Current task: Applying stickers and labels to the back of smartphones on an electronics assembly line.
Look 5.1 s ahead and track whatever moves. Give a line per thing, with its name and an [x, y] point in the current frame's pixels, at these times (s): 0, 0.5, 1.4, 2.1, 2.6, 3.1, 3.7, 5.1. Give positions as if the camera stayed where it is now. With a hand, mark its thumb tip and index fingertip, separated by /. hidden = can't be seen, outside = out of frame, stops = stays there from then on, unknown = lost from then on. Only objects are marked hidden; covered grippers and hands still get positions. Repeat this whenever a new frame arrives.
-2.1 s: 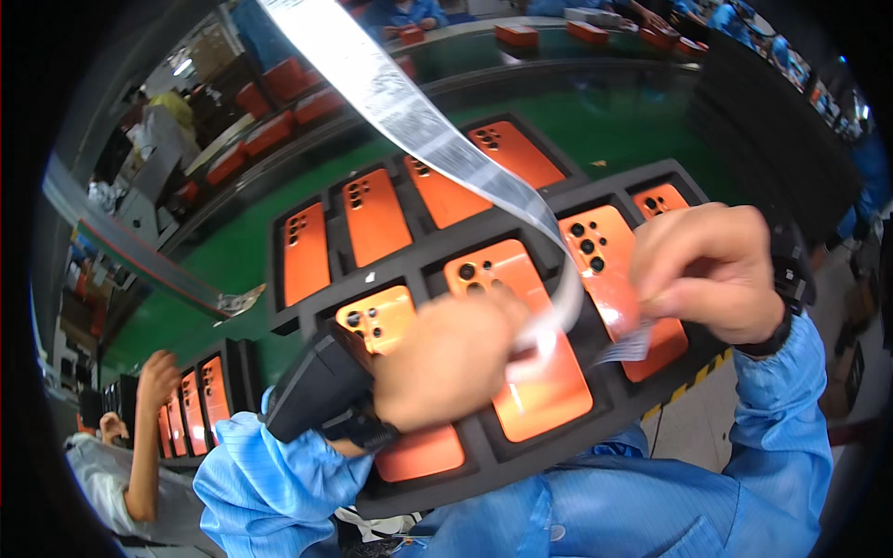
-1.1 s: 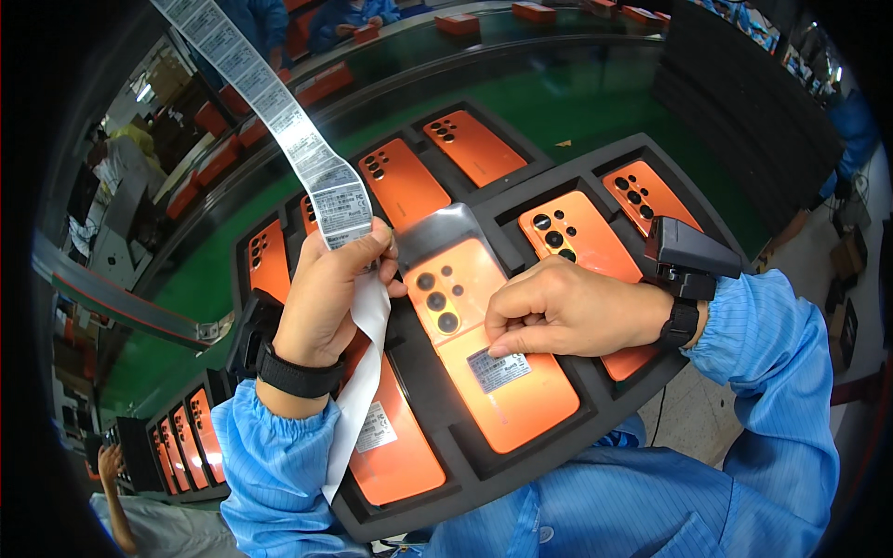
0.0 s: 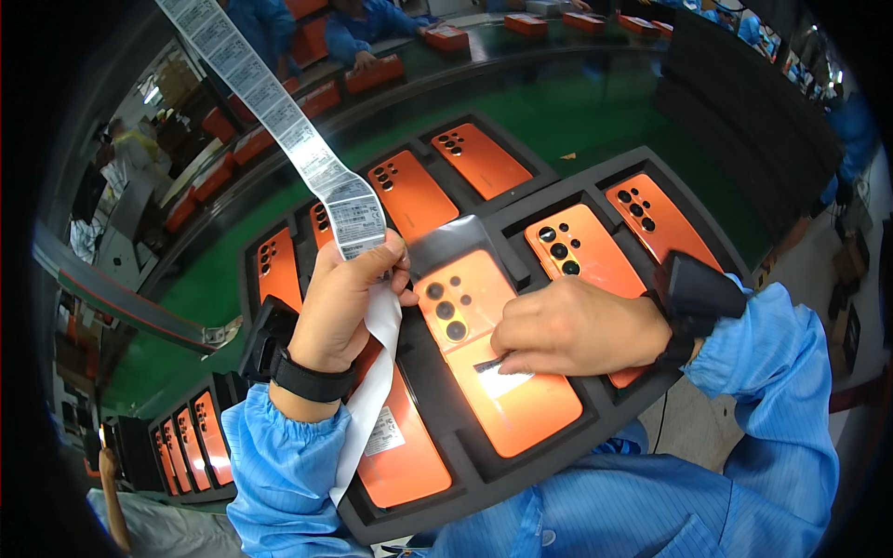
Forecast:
long strip of labels: [342, 188] [313, 172] [338, 127] [415, 156] [437, 117] [395, 194] [499, 85] [404, 118]
small printed label: hidden hidden hidden [655, 301] [726, 204] [684, 215] [638, 315] [612, 307]
clear protective film: [455, 276] [449, 303] hidden [487, 381] stops
clear protective film: [593, 276] [593, 276] [593, 276] [593, 276] [593, 276] [601, 287] [577, 256] [550, 211]
left hand: [401, 239]/[403, 241] [345, 223]/[383, 244] [370, 308]/[433, 274] [556, 227]/[544, 208] [607, 383]/[608, 361] [604, 373]/[586, 362] [549, 227]/[550, 233] [494, 166]/[492, 182]
right hand: [513, 373]/[519, 345] [479, 376]/[406, 251] [472, 376]/[435, 361] [687, 310]/[705, 263] [739, 213]/[755, 184] [697, 201]/[697, 191] [650, 291]/[642, 290] [614, 289]/[617, 285]

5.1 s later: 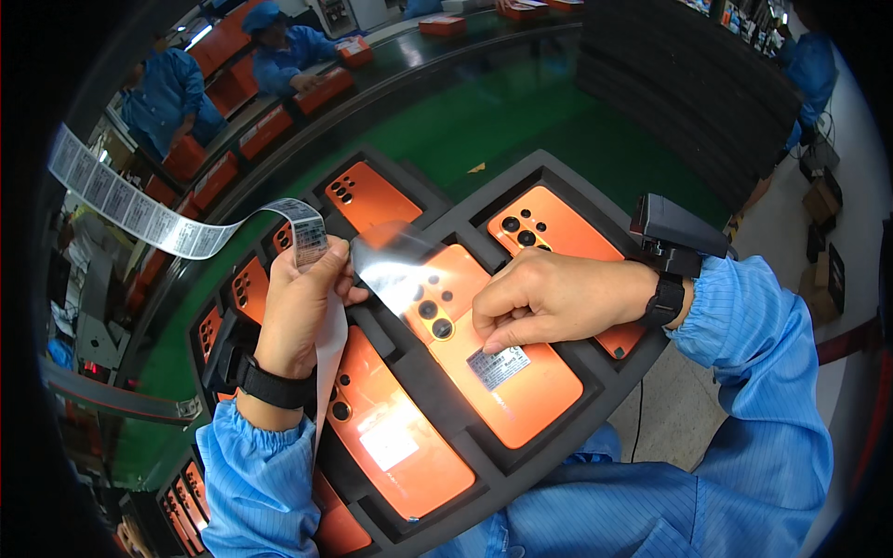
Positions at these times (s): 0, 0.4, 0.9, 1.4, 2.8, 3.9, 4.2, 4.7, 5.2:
long strip of labels: [244, 223] [237, 226] [212, 241] [149, 265] [173, 290] [161, 261] [163, 276] [131, 335] [343, 188]
small printed label: [498, 364] [496, 372] [488, 386] [487, 423] hidden hidden hidden hidden hidden
clear protective film: [407, 276] [403, 284] [408, 296] [502, 385] stops
left hand: [344, 239]/[346, 257] [343, 246]/[347, 258] [337, 254]/[350, 274] [367, 423]/[417, 332] [341, 426]/[386, 377] [345, 433]/[393, 372] [344, 428]/[390, 363] [334, 472]/[427, 386] [581, 377]/[570, 365]
right hand: [491, 350]/[500, 341] [494, 366]/[497, 345] [450, 375]/[373, 252] [383, 412]/[318, 339] [429, 469]/[384, 478] [483, 472]/[450, 478] [471, 471]/[438, 474] [491, 491]/[464, 498] [834, 324]/[850, 264]

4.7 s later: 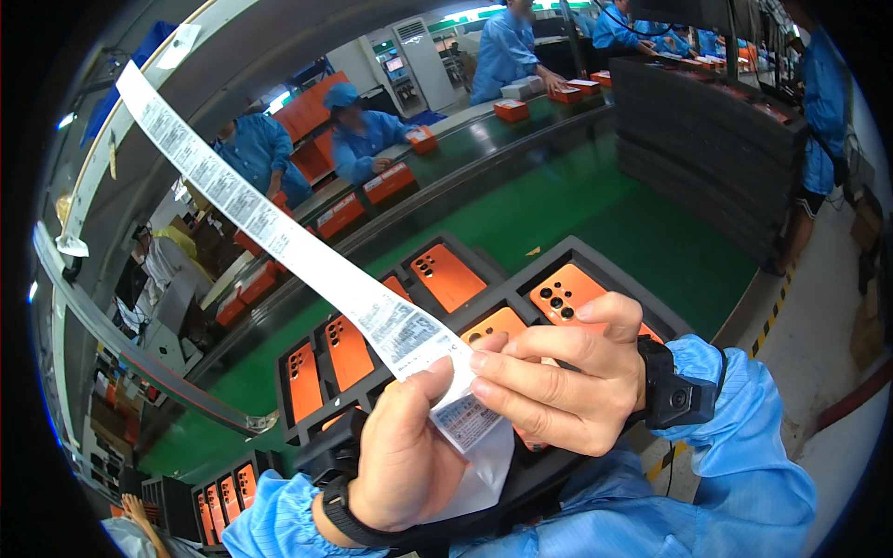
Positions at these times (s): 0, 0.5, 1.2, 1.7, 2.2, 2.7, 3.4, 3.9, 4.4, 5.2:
long strip of labels: [342, 283] [450, 247] [475, 318] [482, 294] [444, 213] [450, 237] [447, 237] [448, 239] [440, 244] [290, 314]
small printed label: hidden [665, 287] [638, 264] [645, 325] [588, 364] [588, 366] [590, 364] [594, 368] [596, 352] [627, 331]
clear protective film: [599, 313] [599, 313] [606, 314] [597, 323] [563, 284] [560, 287] [556, 292] [558, 298] [561, 296] [617, 329]
left hand: [436, 367]/[489, 340] [586, 363]/[581, 358] [632, 386]/[628, 376] [613, 366]/[623, 350] [538, 246]/[541, 258] [548, 246]/[544, 261] [545, 249]/[546, 260] [548, 251]/[548, 262] [543, 252]/[545, 264] [228, 430]/[242, 421]
right hand: [519, 395]/[502, 378] [711, 270]/[712, 232] [683, 233]/[682, 219] [668, 262]/[660, 255] [619, 303]/[618, 301] [613, 304]/[615, 302] [613, 305]/[618, 303] [616, 312]/[618, 306] [608, 312]/[589, 270] [489, 254]/[478, 233]

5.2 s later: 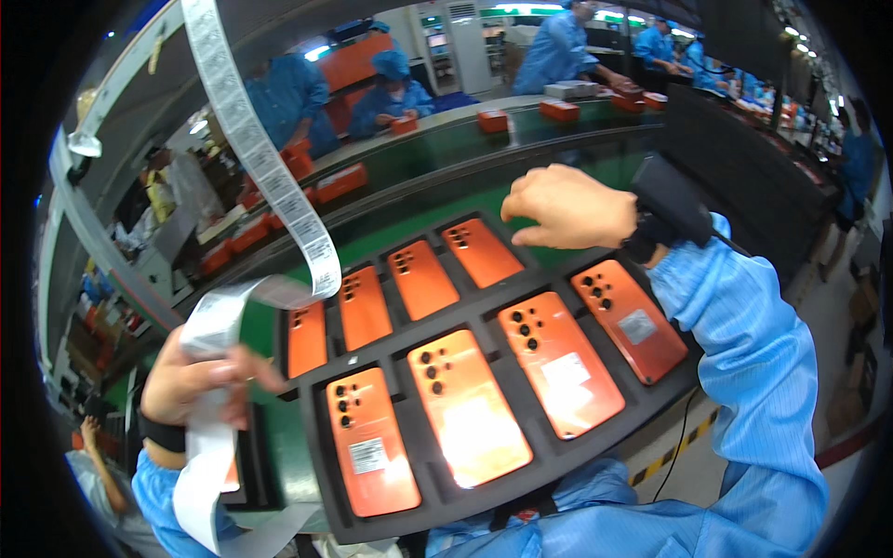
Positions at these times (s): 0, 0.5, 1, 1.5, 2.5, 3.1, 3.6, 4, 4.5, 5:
long strip of labels: [318, 258] [247, 284] [182, 310] [203, 352] [217, 352] [210, 375] [230, 374] [213, 372] [222, 372] [232, 371]
black foam tray of orange phones: [395, 293] [409, 290] [341, 298] [367, 390] [351, 437] stops
left hand: [225, 373]/[241, 364] [220, 475]/[220, 467] [227, 425]/[239, 429] [222, 400]/[238, 409] [236, 472]/[241, 437] [297, 517]/[292, 463] [247, 452]/[289, 428] [238, 439]/[279, 413] [242, 445]/[283, 416] [298, 500]/[307, 464]
right hand: [524, 241]/[516, 218] [469, 320]/[455, 305] [443, 288]/[435, 263] [608, 393]/[622, 366] [535, 396]/[533, 371] [283, 496]/[262, 470] [303, 491]/[280, 478] [296, 486]/[276, 472] [318, 494]/[302, 484] [297, 438]/[262, 405]

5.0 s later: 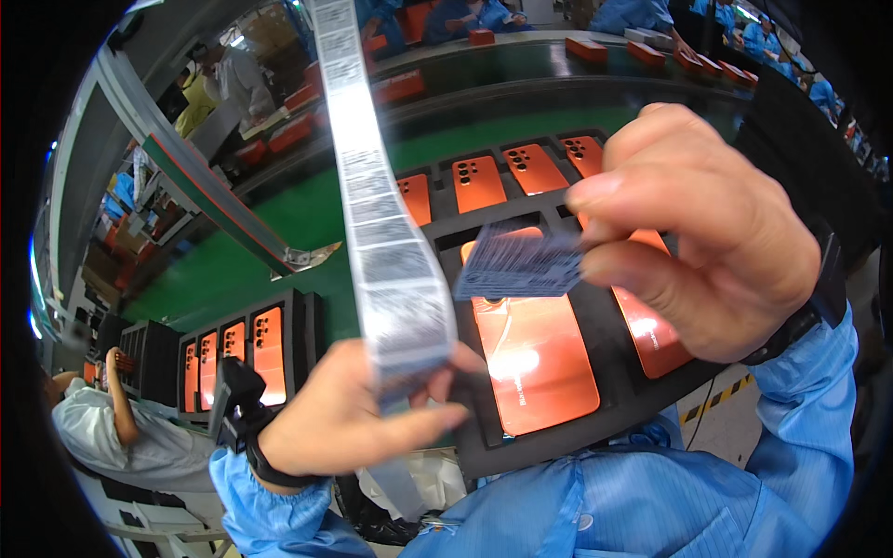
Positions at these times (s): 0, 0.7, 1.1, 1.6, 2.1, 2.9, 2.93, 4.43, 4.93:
long strip of labels: [374, 209] [450, 180] [558, 133] [466, 104] [417, 147] [419, 150] [419, 148] [357, 170] [393, 172]
small printed label: [520, 265] [663, 211] [672, 236] [577, 334] [538, 334] [540, 338] [540, 337] hidden hidden
clear protective film: [533, 342] [538, 318] [540, 316] [517, 249] [509, 246] [509, 250] [509, 249] hidden hidden
left hand: [453, 404]/[469, 350] [525, 424]/[537, 402] [533, 425]/[535, 412] [477, 207]/[471, 201] [464, 194]/[456, 207] [465, 201]/[456, 213] [465, 200]/[456, 213] [481, 386]/[508, 324] [426, 317]/[492, 291]
right hand: [591, 277]/[589, 205] [690, 201]/[698, 182] [698, 222]/[701, 204] [603, 321]/[601, 310] [541, 325]/[557, 319] [538, 330]/[555, 321] [538, 330]/[555, 321] [470, 361]/[455, 319] [510, 359]/[477, 341]

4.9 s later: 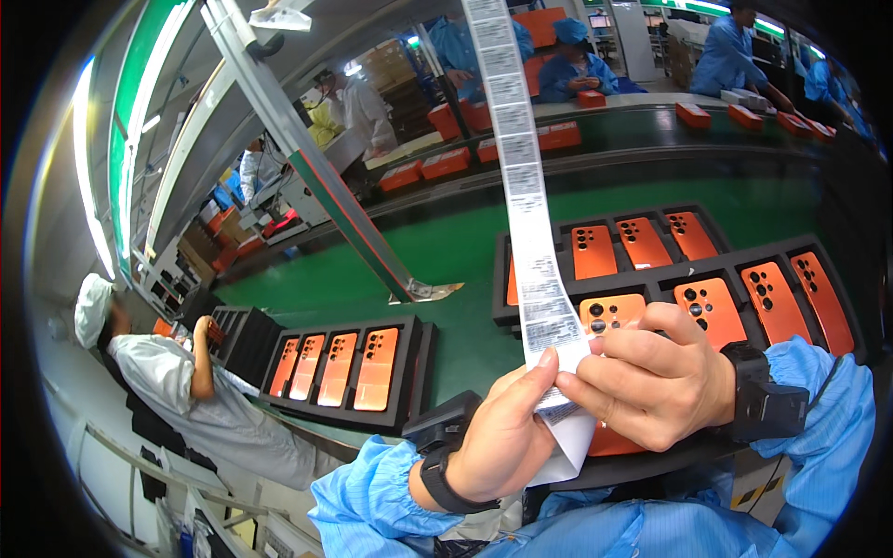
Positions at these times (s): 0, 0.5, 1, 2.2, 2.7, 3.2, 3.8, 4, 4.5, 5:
long strip of labels: [532, 244] [551, 242] [569, 279] [627, 240] [707, 259] [605, 267] [641, 224] [641, 208] stops
small printed label: hidden hidden hidden [750, 323] [769, 337] [801, 306] [730, 381] [715, 381] [721, 369] [716, 372]
clear protective film: [712, 314] [712, 314] [712, 314] [712, 314] [733, 355] [731, 345] [700, 320] [693, 307] [695, 304] [698, 300]
left hand: [544, 354]/[592, 341] [555, 341]/[610, 321] [557, 349]/[613, 318] [567, 423]/[536, 398] [692, 441]/[705, 400] [693, 451]/[704, 439] [685, 273]/[679, 278] [669, 252]/[664, 256] unknown
right hand: [598, 393]/[579, 374] [616, 387]/[593, 378] [648, 435]/[629, 419] [766, 313]/[768, 300] [777, 320]/[767, 311] [813, 321]/[820, 294] [734, 363]/[736, 361] [718, 367]/[724, 365] [721, 353]/[726, 351] [717, 357]/[722, 355]

